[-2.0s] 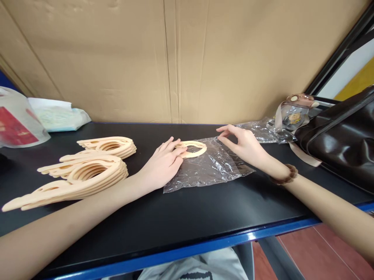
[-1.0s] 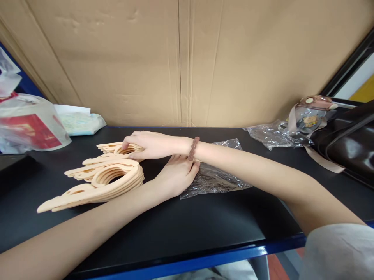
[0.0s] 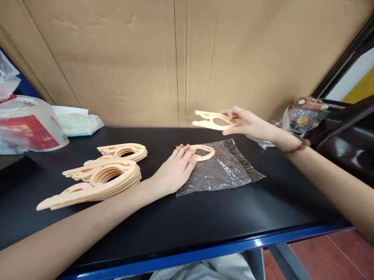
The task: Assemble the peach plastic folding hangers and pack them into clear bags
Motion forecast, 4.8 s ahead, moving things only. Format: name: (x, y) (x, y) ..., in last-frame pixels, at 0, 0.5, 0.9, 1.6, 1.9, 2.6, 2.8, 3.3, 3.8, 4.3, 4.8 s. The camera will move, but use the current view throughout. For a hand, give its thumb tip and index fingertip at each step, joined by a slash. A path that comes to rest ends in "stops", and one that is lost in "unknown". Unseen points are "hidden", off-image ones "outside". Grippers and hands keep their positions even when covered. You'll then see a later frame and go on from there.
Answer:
peach folding hanger: (214, 120) hidden hidden (216, 171) (211, 175) (206, 180) stops
left hand: (195, 158)/(195, 153) (195, 157)/(195, 153) (194, 156)/(195, 152) (192, 153)/(195, 152) (190, 152)/(195, 153) (188, 149)/(190, 145) (188, 149)/(190, 145) (188, 150)/(189, 153) (194, 153)/(197, 145) (208, 193)/(218, 162) (201, 160)/(202, 152)

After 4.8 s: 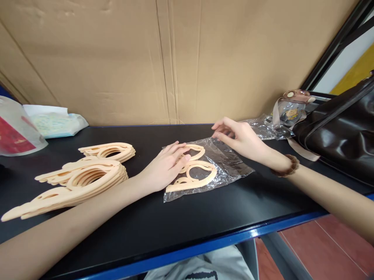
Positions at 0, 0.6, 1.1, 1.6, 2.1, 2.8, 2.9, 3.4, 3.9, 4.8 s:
clear plastic bag: (206, 169) (204, 170) (204, 170) (204, 170) (204, 170) (207, 168) (207, 168) (211, 170) stops
peach folding hanger: (106, 150) (106, 150) (106, 149) (177, 115) (242, 128) (238, 153) (235, 151) (203, 153) (196, 154) (191, 154)
left hand: (190, 157)/(193, 149) (191, 160)/(194, 152) (192, 160)/(194, 154) (189, 156)/(188, 145) (180, 149)/(177, 142) (181, 148)/(179, 142) (181, 146)/(179, 141) (181, 143)/(182, 138) (175, 142)/(182, 136) (183, 146)/(191, 144)
right hand: (216, 135)/(214, 132) (122, 155)/(109, 137) (109, 160)/(95, 133) (188, 127)/(185, 98) (249, 137)/(248, 114) (251, 159)/(244, 144) (250, 157)/(245, 143) (221, 160)/(224, 144) (216, 160)/(221, 144) (213, 150)/(225, 143)

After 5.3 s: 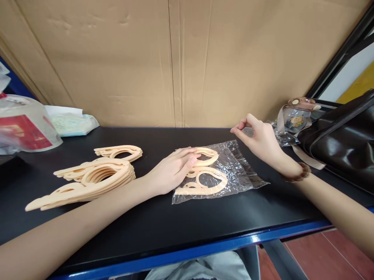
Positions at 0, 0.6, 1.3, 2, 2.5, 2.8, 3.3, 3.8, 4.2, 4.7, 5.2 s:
clear plastic bag: (216, 172) (214, 179) (214, 179) (214, 179) (209, 167) (209, 167) (207, 168) stops
peach folding hanger: (119, 152) (119, 152) (120, 149) (239, 139) (245, 158) (229, 165) (207, 173) (199, 174) stops
left hand: (196, 158)/(201, 156) (199, 166)/(203, 156) (200, 167)/(202, 159) (192, 152)/(197, 152) (192, 153)/(196, 154) (192, 153)/(196, 151) (192, 153)/(196, 152) (190, 150)/(193, 150) (189, 149)/(194, 151) (189, 147)/(194, 151) (193, 150)/(197, 151)
right hand: (232, 130)/(240, 132) (136, 159)/(127, 142) (127, 161)/(119, 142) (245, 147)/(241, 122) (259, 166)/(243, 144) (246, 175)/(226, 148) (227, 178)/(215, 137) (225, 176)/(211, 142) (224, 175)/(212, 141) (221, 175)/(210, 143) (223, 169)/(215, 140)

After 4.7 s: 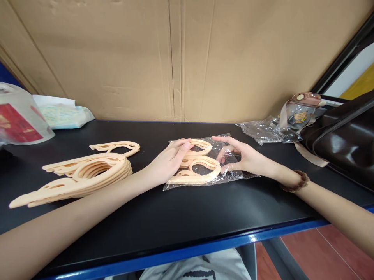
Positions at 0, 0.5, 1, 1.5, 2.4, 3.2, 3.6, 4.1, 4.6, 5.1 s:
clear plastic bag: (205, 163) (206, 164) (210, 164) (208, 164) (208, 164) (214, 161) stops
peach folding hanger: (116, 148) (116, 148) (116, 148) (116, 148) (194, 119) (247, 153) (242, 153) (226, 153) (203, 152) (196, 154)
left hand: (189, 142)/(194, 147) (192, 145)/(197, 147) (200, 158)/(204, 148) (200, 158)/(202, 150) (201, 159)/(206, 150) (198, 156)/(203, 152) (198, 156)/(201, 152) (197, 154)/(199, 150) (198, 154)/(197, 143) (200, 153)/(204, 150)
right hand: (222, 171)/(211, 138) (224, 165)/(215, 135) (197, 139)/(191, 125) (134, 157)/(115, 130) (203, 132)/(196, 102) (258, 161)/(243, 140) (254, 162)/(242, 145) (240, 164)/(230, 142) (224, 162)/(227, 145) (227, 145)/(234, 142)

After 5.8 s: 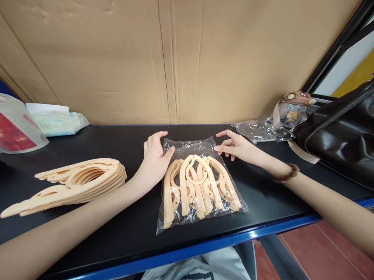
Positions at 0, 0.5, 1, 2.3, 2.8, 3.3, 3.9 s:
clear plastic bag: (199, 185) (200, 177) (201, 179) (201, 185) (200, 185) (201, 185) (182, 156)
peach folding hanger: (179, 191) (181, 184) (182, 181) (182, 185) (182, 186) (182, 185) hidden
peach folding hanger: (198, 183) (200, 179) (201, 176) (200, 180) (201, 182) (200, 181) (178, 153)
left hand: (172, 147)/(169, 137) (175, 147)/(172, 138) (182, 149)/(182, 148) (171, 184)/(192, 170) (179, 181)/(193, 166) (170, 186)/(190, 170) (205, 185)/(209, 173)
right hand: (215, 148)/(216, 139) (221, 150)/(217, 147) (219, 148)/(217, 144) (226, 177)/(226, 172) (216, 167)/(210, 166) (211, 172)/(215, 175) (218, 159)/(221, 163)

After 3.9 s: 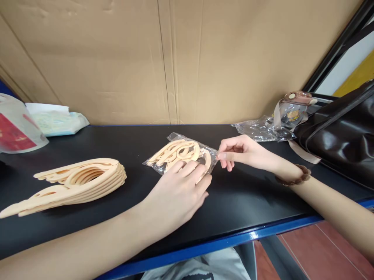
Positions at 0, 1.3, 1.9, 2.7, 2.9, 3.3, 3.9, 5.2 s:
clear plastic bag: (182, 156) (170, 132) stops
peach folding hanger: (178, 152) (169, 130) stops
stack of peach folding hangers: (74, 185) (74, 185) (88, 164) (102, 147) stops
clear plastic bag: (259, 130) (255, 130) (238, 150) (212, 191) (207, 190) (211, 179) (204, 181) (204, 188)
right hand: (218, 159)/(221, 163) (246, 130)/(247, 126) (232, 165)/(240, 174) (225, 169)/(232, 173) (220, 178)/(230, 184) (206, 201)/(188, 169) (190, 209)/(170, 166) (190, 222)/(167, 175)

